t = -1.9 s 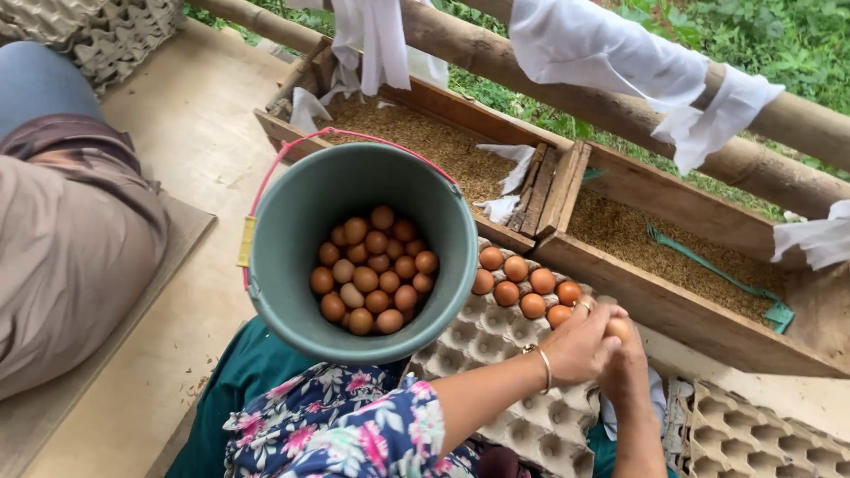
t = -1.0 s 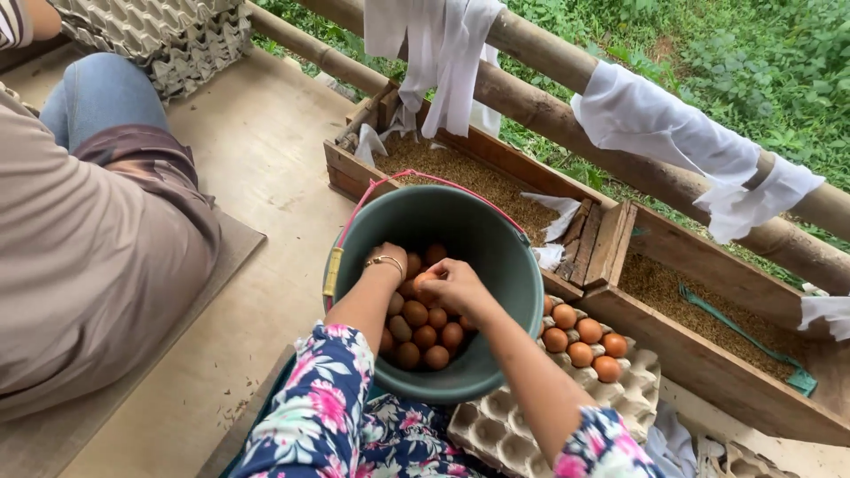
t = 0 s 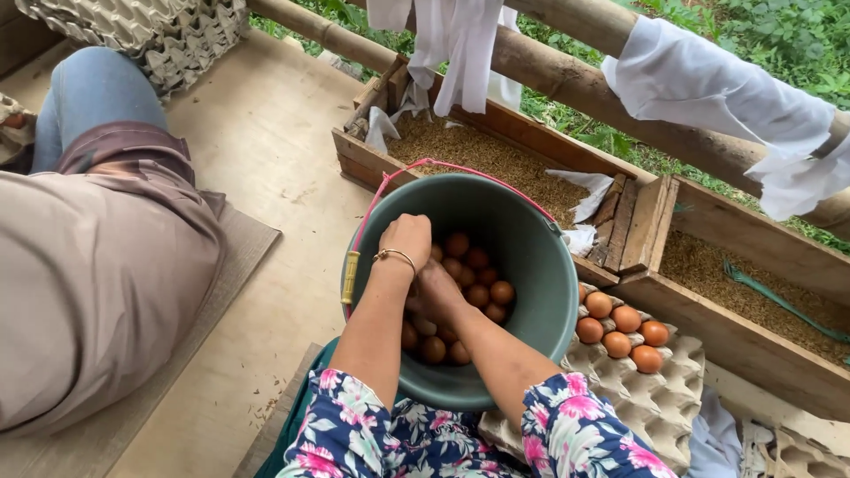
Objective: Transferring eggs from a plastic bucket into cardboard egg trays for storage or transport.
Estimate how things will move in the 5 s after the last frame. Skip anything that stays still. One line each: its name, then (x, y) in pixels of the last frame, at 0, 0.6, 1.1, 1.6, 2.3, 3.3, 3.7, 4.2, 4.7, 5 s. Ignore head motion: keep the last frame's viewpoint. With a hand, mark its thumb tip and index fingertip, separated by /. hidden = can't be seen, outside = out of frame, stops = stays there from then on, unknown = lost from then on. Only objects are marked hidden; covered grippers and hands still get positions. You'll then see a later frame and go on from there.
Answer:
brown egg: (653, 333) (653, 333) (653, 333) (653, 333) (649, 324) (661, 319) (709, 317) (485, 275) hidden hidden
brown egg: (647, 358) (647, 358) (647, 358) (647, 358) hidden hidden (672, 396) (414, 234) (409, 242) (407, 242)
left hand: (415, 234)/(418, 236) (403, 232)/(407, 239) (399, 244)/(399, 250) (401, 248)/(396, 252) (657, 370)/(661, 352) (662, 349)/(664, 347) (665, 419)/(677, 386) (431, 250)/(417, 219) (422, 259)/(415, 229) (417, 261)/(412, 230)
right hand: (394, 304)/(405, 274) (404, 282)/(402, 277) (417, 292)/(415, 291) (446, 265)/(440, 263) (655, 332)/(650, 312) (663, 332)/(663, 305) (736, 340)/(710, 296) (488, 287)/(476, 256) (396, 318)/(401, 298) (391, 322)/(389, 293)

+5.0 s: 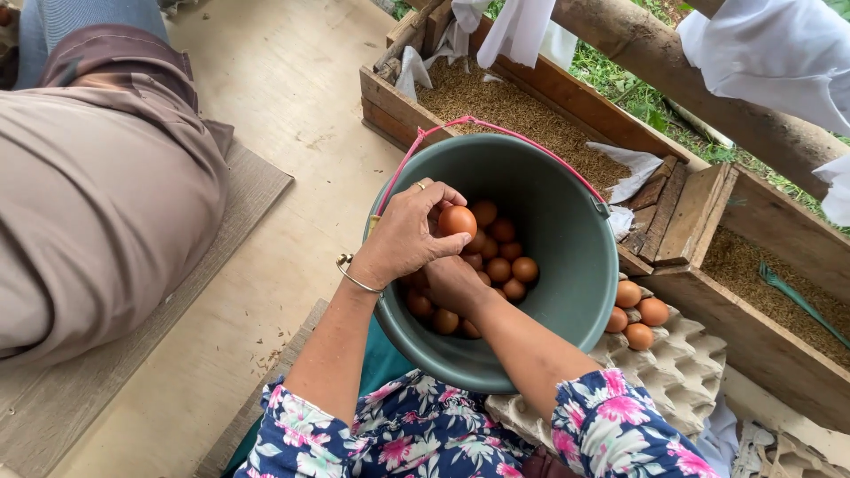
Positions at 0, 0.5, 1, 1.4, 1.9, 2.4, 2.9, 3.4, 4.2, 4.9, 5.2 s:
left hand: (464, 244)/(462, 209) (472, 243)/(467, 207) (440, 214)/(437, 216) (440, 214)/(436, 219) (440, 214)/(438, 221) (436, 213)/(437, 218) (437, 220)/(435, 223) (439, 221)/(436, 227) (438, 204)/(438, 212) (451, 222)/(449, 228) (456, 229)/(448, 228)
right hand: (415, 298)/(415, 267) (484, 214)/(479, 230) (493, 253)/(504, 224) (499, 269)/(495, 237) (466, 278)/(466, 242) (445, 270)/(456, 240) (449, 266)/(456, 246) (458, 264)/(459, 252) (452, 263)/(453, 256) (452, 253)/(461, 256) (476, 275)/(471, 269)

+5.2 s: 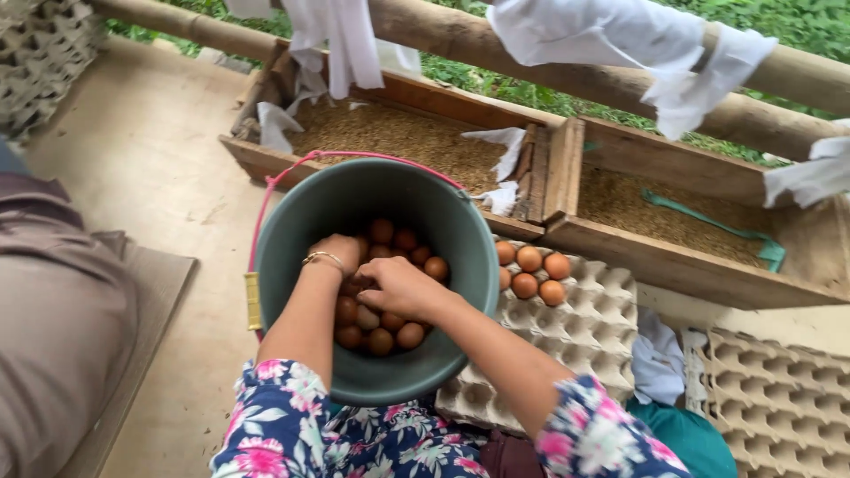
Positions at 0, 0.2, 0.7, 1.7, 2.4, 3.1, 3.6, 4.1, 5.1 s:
brown egg: (558, 266) (558, 266) (558, 266) (558, 266) (552, 268) (407, 304) (402, 314) hidden hidden
brown egg: (552, 292) (549, 290) (541, 286) (549, 377) (537, 385) (388, 241) (375, 253) (363, 252) hidden
left hand: (352, 257)/(347, 258) (353, 256)/(349, 255) (510, 288)/(494, 295) (555, 395)/(554, 359) (542, 401)/(539, 365) (397, 261)/(382, 234) (383, 275)/(369, 252) (368, 266)/(352, 252) (348, 267)/(350, 260)
right hand: (361, 297)/(358, 292) (492, 273)/(485, 262) (539, 305)/(541, 276) (564, 385)/(557, 360) (554, 280)/(555, 252) (415, 316)/(411, 292) (408, 332)/(412, 323) (380, 338)/(385, 328) (342, 255)/(344, 263)

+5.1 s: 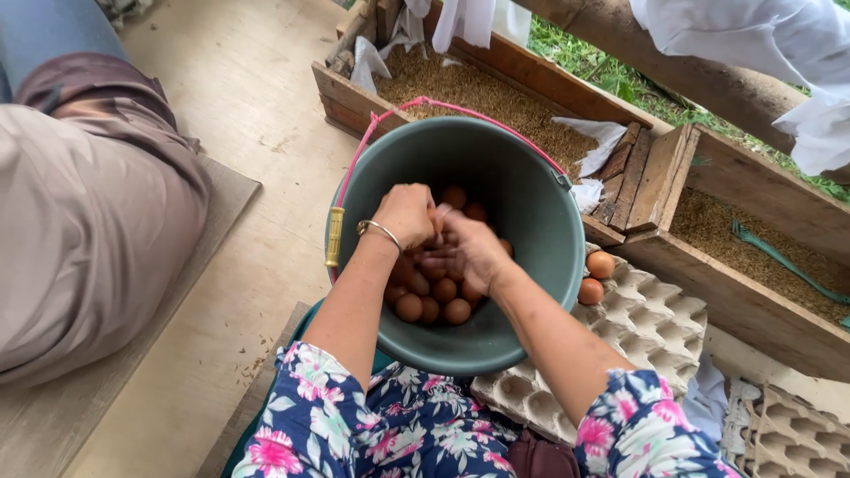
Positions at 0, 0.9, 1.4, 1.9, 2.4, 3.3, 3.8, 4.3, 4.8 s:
brown egg: (590, 291) (590, 291) (590, 291) (590, 291) (590, 291) (590, 291) (590, 291) (604, 305) (619, 321)
left hand: (429, 229)/(430, 223) (397, 223)/(400, 221) (393, 228)/(393, 234) (403, 240)/(396, 244) (401, 235)/(399, 239) (398, 235)/(392, 238) (419, 236)/(408, 225) (594, 297)/(589, 278) (573, 267)/(569, 266)
right hand: (432, 215)/(424, 224) (374, 300)/(378, 283) (401, 281)/(401, 268) (410, 278)/(418, 276) (408, 288)/(415, 282) (416, 276)/(420, 274) (598, 269)/(590, 262) (586, 307)/(595, 275) (579, 308)/(599, 288)

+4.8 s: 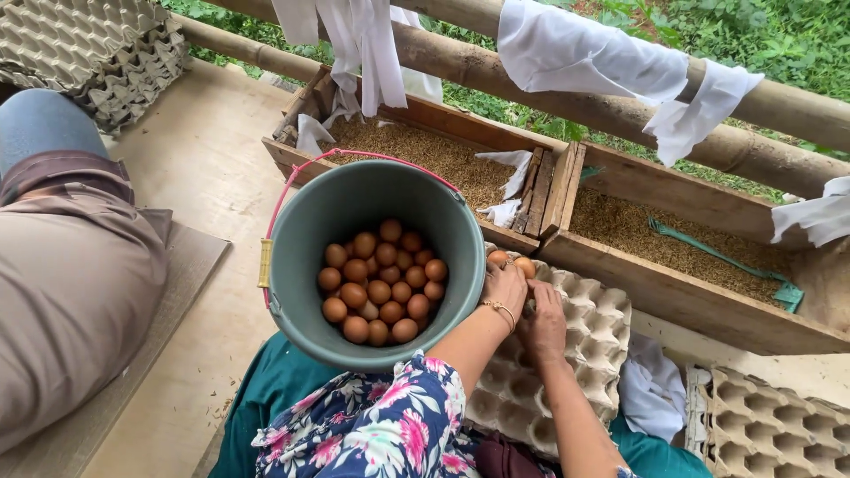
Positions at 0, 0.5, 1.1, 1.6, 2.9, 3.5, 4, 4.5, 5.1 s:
brown egg: (536, 312) (553, 323) (553, 311) (380, 260) hidden hidden hidden hidden hidden
left hand: (517, 274)/(514, 275) (520, 278)/(513, 277) (492, 287)/(483, 279) (351, 261)/(336, 250) (354, 297)/(360, 289) (386, 295)/(391, 297) (339, 253)/(345, 257) (346, 261)/(348, 261) (356, 254)/(360, 258)
right hand: (512, 307)/(523, 285) (550, 333)/(560, 306) (559, 328)/(566, 290) (368, 265)/(376, 258) (393, 271)/(383, 266) (385, 266)/(377, 264) (382, 265)/(383, 258) (378, 273)/(381, 253) (381, 266)/(377, 252)

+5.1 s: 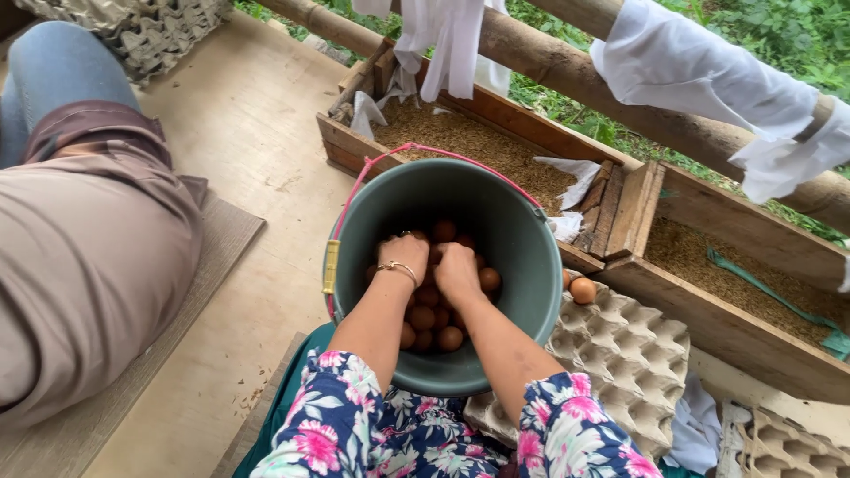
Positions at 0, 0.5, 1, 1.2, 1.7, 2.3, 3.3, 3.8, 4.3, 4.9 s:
brown egg: (582, 289) (582, 289) (593, 298) (598, 302) (612, 312) (597, 332) (465, 260) hidden hidden hidden
left hand: (410, 250)/(411, 254) (421, 238)/(423, 230) (593, 281)/(575, 280) (575, 274)/(556, 269) (570, 260)/(563, 261) (584, 297)/(567, 261) (444, 290)/(437, 278) (445, 279)/(447, 273) (443, 265)/(442, 258) (491, 402)/(486, 354)
right hand: (441, 269)/(435, 252) (532, 239)/(523, 229) (575, 306)/(586, 282) (572, 305)/(581, 280) (604, 315)/(628, 299) (587, 335)/(608, 318) (460, 267)/(466, 246) (459, 261)/(459, 255) (465, 246)/(460, 235) (665, 424)/(684, 407)

